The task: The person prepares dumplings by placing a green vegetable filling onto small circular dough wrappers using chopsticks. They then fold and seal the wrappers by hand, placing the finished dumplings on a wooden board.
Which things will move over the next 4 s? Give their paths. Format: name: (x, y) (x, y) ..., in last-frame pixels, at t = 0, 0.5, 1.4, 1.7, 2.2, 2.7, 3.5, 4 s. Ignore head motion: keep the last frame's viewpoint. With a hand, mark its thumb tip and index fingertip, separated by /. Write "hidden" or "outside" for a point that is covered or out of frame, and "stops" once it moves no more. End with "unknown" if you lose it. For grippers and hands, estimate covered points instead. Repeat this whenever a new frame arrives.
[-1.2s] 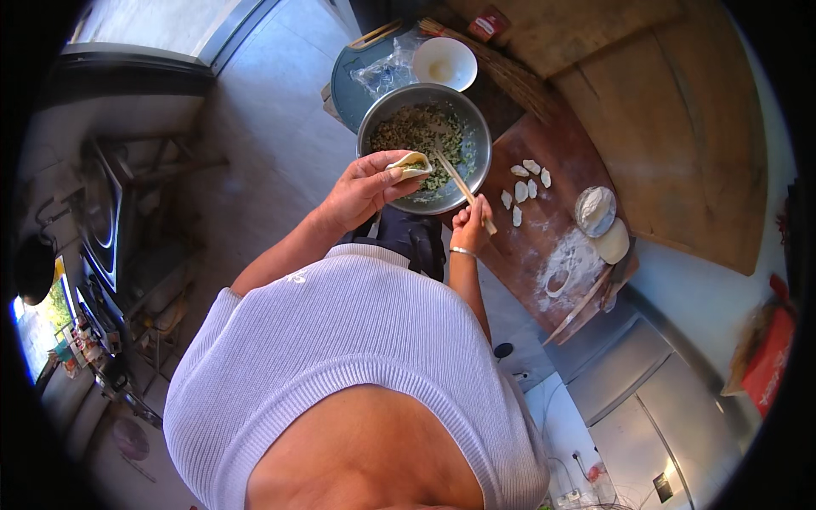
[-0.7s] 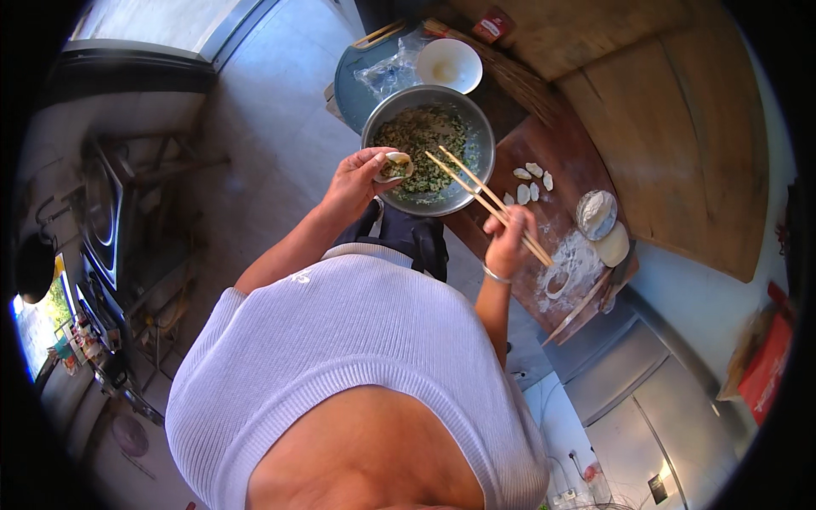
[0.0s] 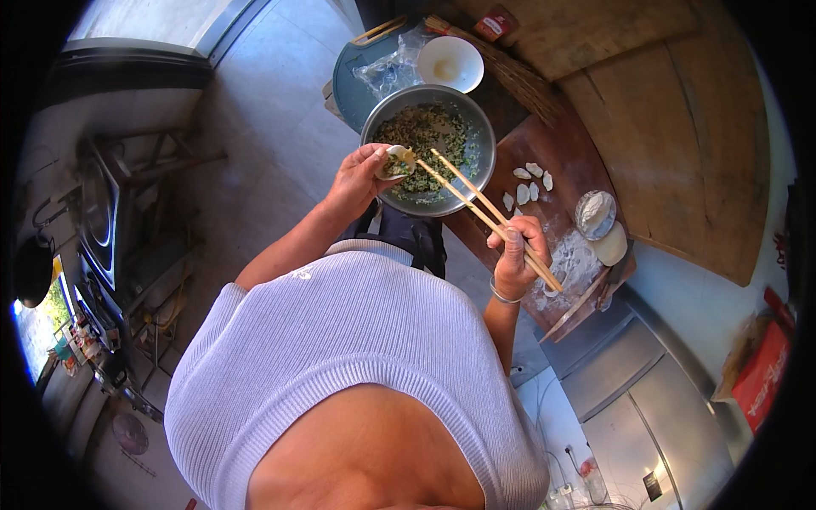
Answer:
pair of wooden chopsticks: (491, 221) (500, 208) (472, 204) (448, 183) stops
dumpling wrapper with green filling: (398, 163) (397, 167) (405, 177) (421, 177) (422, 199) (424, 189) (429, 188) (437, 198)
left hand: (380, 147)/(395, 149) (382, 149)/(396, 152) (400, 161)/(409, 167) (415, 179)/(429, 164) (425, 208)/(434, 189) (425, 207)/(432, 179) (412, 186)/(426, 175) (417, 200)/(422, 188)
right hand: (511, 227)/(508, 225) (517, 212)/(510, 210) (479, 209)/(475, 207) (452, 217)/(459, 212) (423, 201)/(441, 176) (429, 194)/(435, 186) (444, 203)/(453, 193) (458, 205)/(466, 194)

